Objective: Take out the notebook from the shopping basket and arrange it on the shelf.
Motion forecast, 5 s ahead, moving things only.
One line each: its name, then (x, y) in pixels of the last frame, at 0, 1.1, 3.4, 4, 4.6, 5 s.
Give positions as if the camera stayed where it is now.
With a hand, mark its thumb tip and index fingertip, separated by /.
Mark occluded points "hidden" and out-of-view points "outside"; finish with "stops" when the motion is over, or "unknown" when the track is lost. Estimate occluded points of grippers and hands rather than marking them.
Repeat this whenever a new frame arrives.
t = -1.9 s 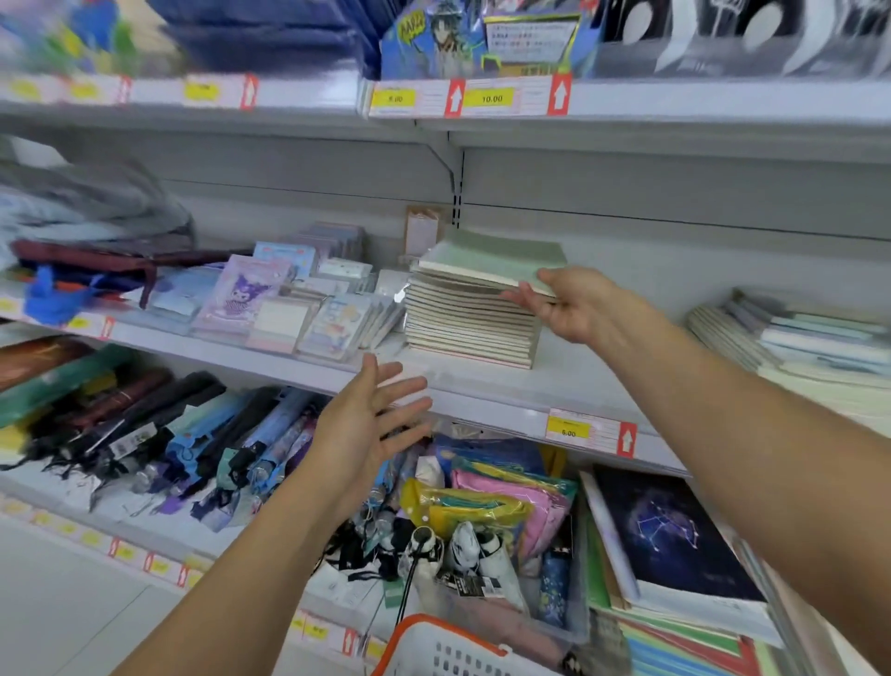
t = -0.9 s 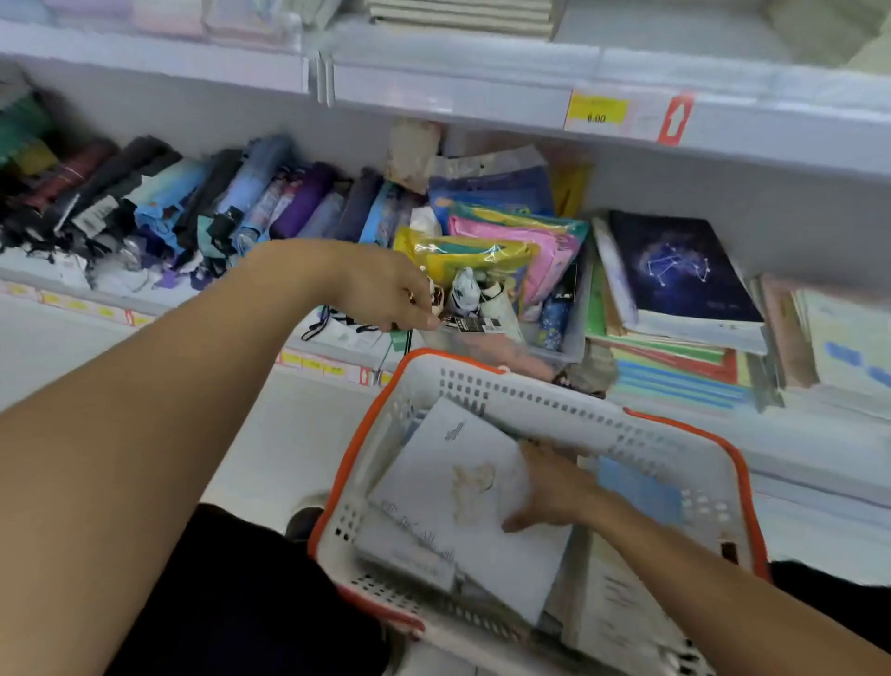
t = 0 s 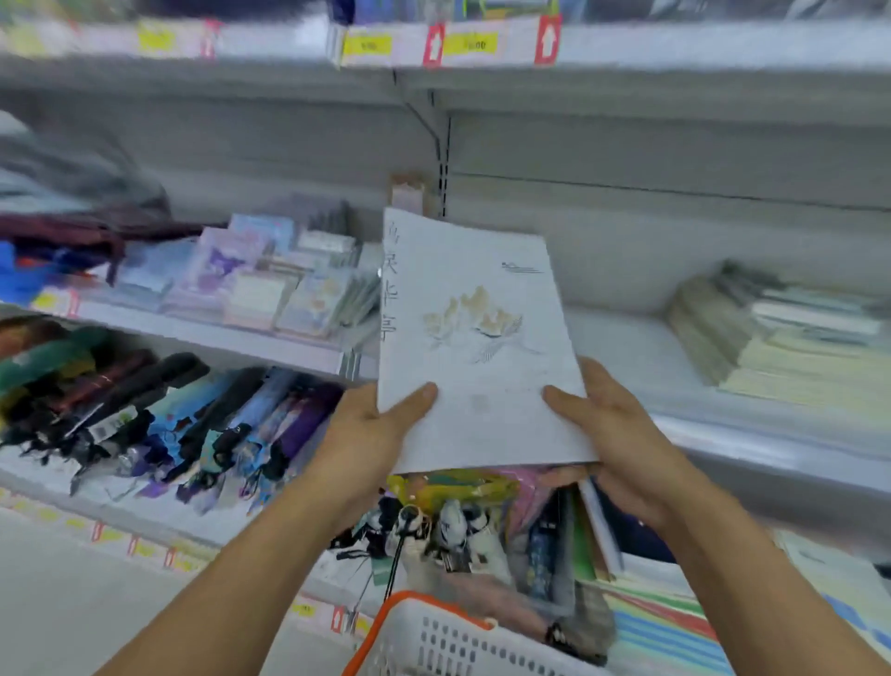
white notebook with leaf drawing: (477, 342) (457, 243) hidden hidden hidden hidden
blue notebook with three rabbits: hidden hidden outside outside outside (580, 615)
left hand: (429, 385)/(440, 384) (419, 382)/(443, 408) outside outside (494, 633)/(543, 602) outside/(570, 675)
right hand: (544, 385)/(540, 361) (477, 245)/(495, 260) outside outside outside outside/(580, 664)

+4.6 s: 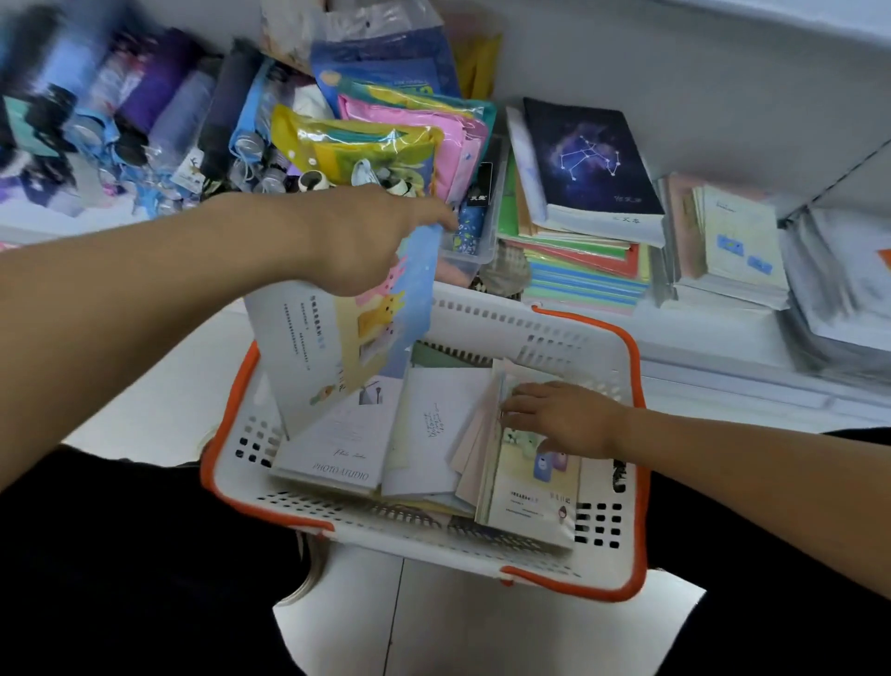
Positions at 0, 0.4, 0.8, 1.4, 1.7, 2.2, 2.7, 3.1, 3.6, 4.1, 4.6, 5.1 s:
blue notebook with three rabbits: (348, 328) (469, 185) outside outside hidden hidden hidden hidden hidden hidden hidden hidden
pastel notebook with bear bottles: (536, 471) (432, 337) outside hidden outside hidden hidden hidden hidden hidden hidden hidden
green notebook with cartoon bear: hidden (534, 476) (534, 476) (534, 476) (534, 476) (534, 476) (534, 476) (373, 316) (339, 295) (352, 289) (369, 190) (292, 25)
pink and yellow teacup notebook: hidden hidden hidden hidden hidden hidden hidden (535, 460) (535, 460) (535, 460) (385, 267) outside
left hand: (392, 254)/(449, 226) (501, 288)/(465, 271) outside outside outside (443, 274)/(436, 271) (459, 321)/(452, 310) (438, 338)/(422, 320) (372, 272)/(453, 175) (387, 258)/(435, 234) (427, 236)/(434, 187) outside
right hand: (559, 455)/(514, 424) (480, 273)/(478, 263) outside outside outside (526, 463)/(481, 424) (543, 441)/(513, 417) (448, 297)/(446, 287) (539, 438)/(502, 416) (540, 431)/(500, 413) (422, 194)/(420, 173) outside

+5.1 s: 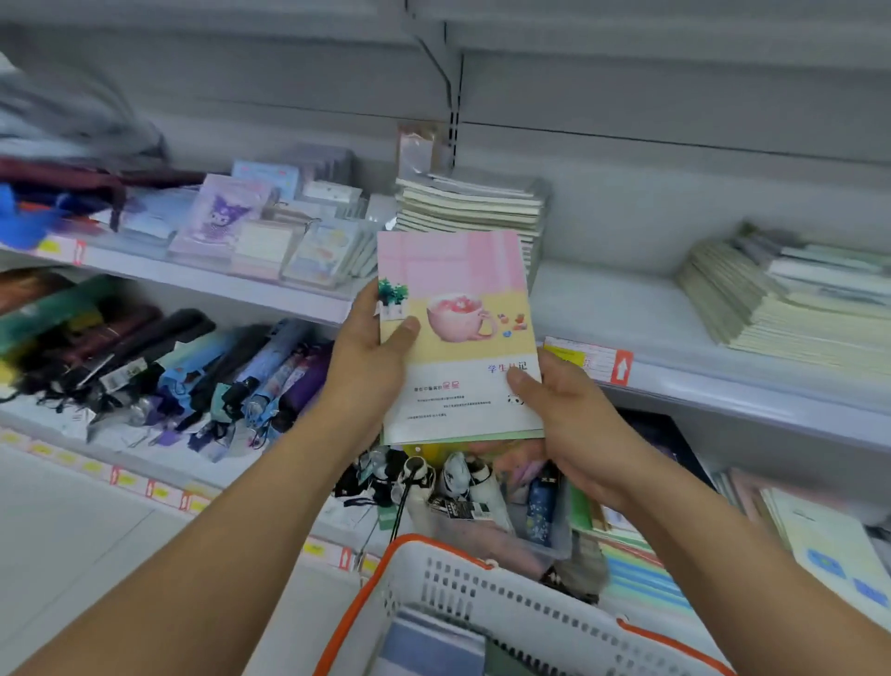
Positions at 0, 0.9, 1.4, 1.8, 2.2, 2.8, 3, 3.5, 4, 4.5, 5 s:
pink and yellow teacup notebook: (457, 334) hidden hidden hidden hidden (475, 187) (475, 187) hidden hidden hidden hidden
notebook with blue and yellow toys: outside outside outside outside outside (530, 333) hidden hidden hidden hidden hidden
blue notebook with three rabbits: hidden hidden outside outside outside (529, 442) (472, 333) (469, 150) hidden hidden hidden
notebook with blue and yellow toys: hidden hidden hidden hidden hidden outside outside outside outside outside (481, 638)
left hand: (409, 313)/(404, 273) (488, 455)/(481, 474) (566, 643)/(542, 630) (488, 571)/(494, 519) (501, 568)/(524, 565) (489, 411)/(484, 318) (430, 315)/(426, 268) (374, 280)/(391, 277) (536, 525)/(530, 536) (564, 620)/(561, 619) (476, 573)/(476, 539)
right hand: (512, 367)/(487, 356) outside/(537, 669) outside outside outside (566, 359)/(603, 339) (513, 364)/(498, 351) (524, 161)/(521, 167) outside outside outside/(562, 669)

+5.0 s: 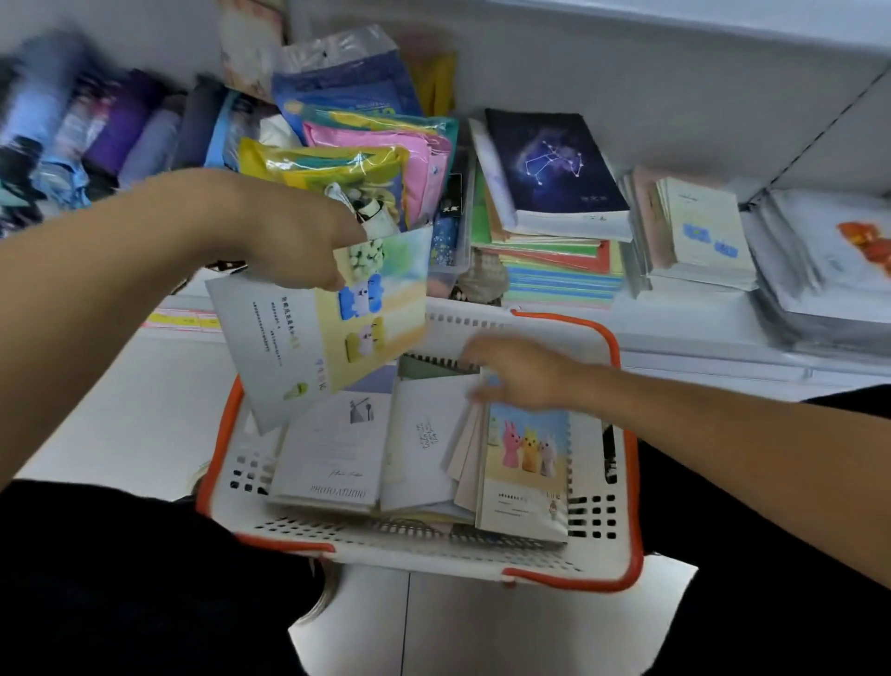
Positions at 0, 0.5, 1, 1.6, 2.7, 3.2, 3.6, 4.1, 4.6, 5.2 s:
notebook with blue and yellow toys: (327, 323) (339, 284) hidden hidden hidden hidden hidden hidden hidden hidden
blue notebook with three rabbits: (525, 467) (474, 419) (311, 67) outside hidden hidden hidden hidden outside hidden
blue notebook with three rabbits: hidden (524, 477) (524, 477) hidden (394, 347) (324, 312) (348, 279) (294, 286) outside hidden
green notebook with two pink teddies: hidden hidden hidden hidden (525, 464) (525, 464) (525, 464) (342, 285) (255, 122) outside
left hand: (343, 282)/(345, 254) (377, 258)/(393, 254) (296, 95)/outside outside (444, 337)/(444, 324) (303, 273)/(374, 237) (326, 244)/(370, 249) (391, 233)/(387, 225) (170, 43)/(201, 29) outside
right hand: (468, 388)/(459, 356) (478, 371)/(478, 376) (398, 75)/outside outside (436, 313)/(436, 301) (511, 451)/(473, 434) (519, 444)/(481, 431) (368, 206)/(367, 196) outside/(425, 7) outside

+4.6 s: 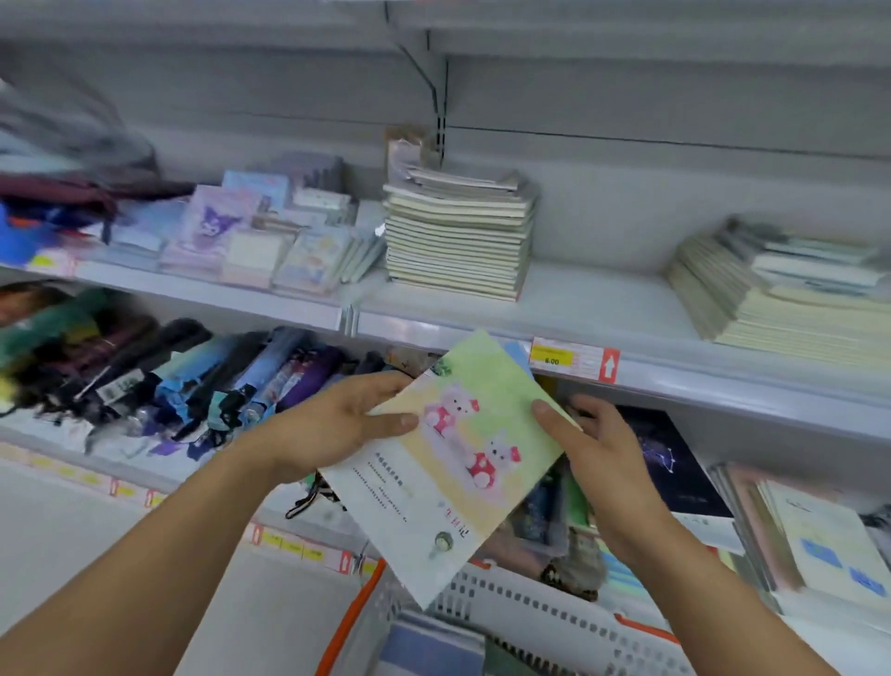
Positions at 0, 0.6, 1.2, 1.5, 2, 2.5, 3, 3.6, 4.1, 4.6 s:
blue notebook with three rabbits: (515, 355) (569, 159) hidden hidden hidden hidden hidden hidden hidden hidden
green notebook with two pink teddies: (448, 460) (484, 203) (466, 188) hidden hidden hidden hidden hidden hidden hidden
beige floral notebook: outside outside outside outside (502, 642) (481, 624) (486, 619) (501, 585) (560, 328) hidden
pastel notebook with bear bottles: hidden hidden hidden hidden outside outside outside (483, 607) (473, 346) (468, 141)
left hand: (417, 418)/(432, 407) (369, 263)/(406, 272) (489, 432)/(483, 448) (533, 583)/(518, 580) (550, 629)/(508, 623) (465, 572)/(467, 561) (466, 560)/(524, 523) (538, 582)/(508, 578) (436, 362)/(418, 282) (352, 254)/(372, 243)
right hand: (533, 401)/(563, 393) (518, 266)/(502, 257) (510, 549)/(509, 545) outside (528, 587)/(524, 578) outside outside (518, 556)/(523, 547) (547, 371)/(570, 358) (503, 178)/(498, 165)

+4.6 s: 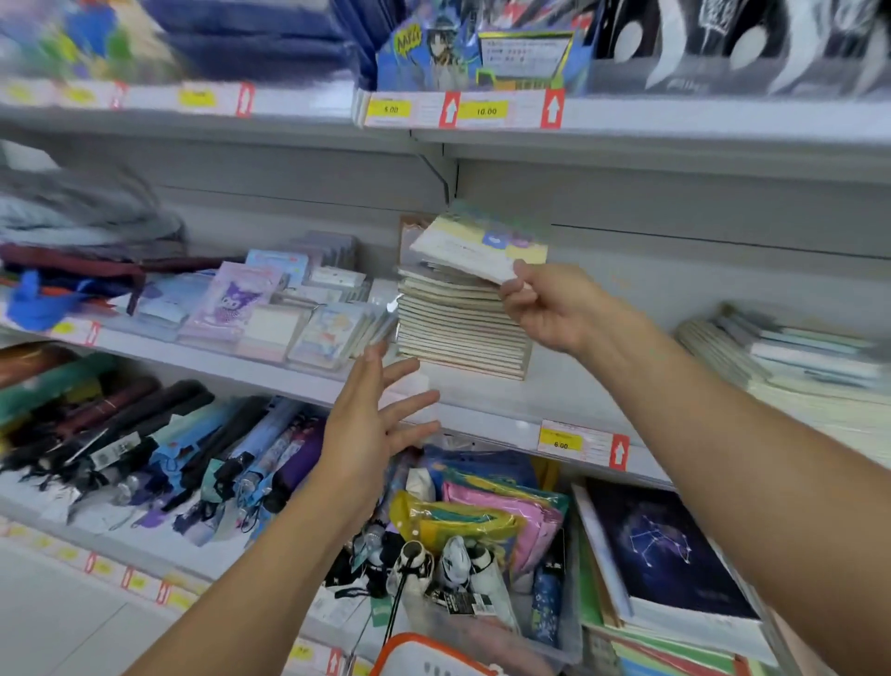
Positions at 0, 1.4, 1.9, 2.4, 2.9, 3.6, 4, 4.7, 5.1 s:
light blue illustrated notebook: outside outside outside outside outside outside outside outside (431, 670)
left hand: (374, 346)/(390, 330) outside outside outside outside outside outside (507, 671)/(506, 646) (462, 635)/(514, 555)
right hand: (513, 272)/(509, 261) outside outside outside outside outside outside outside/(607, 631) outside

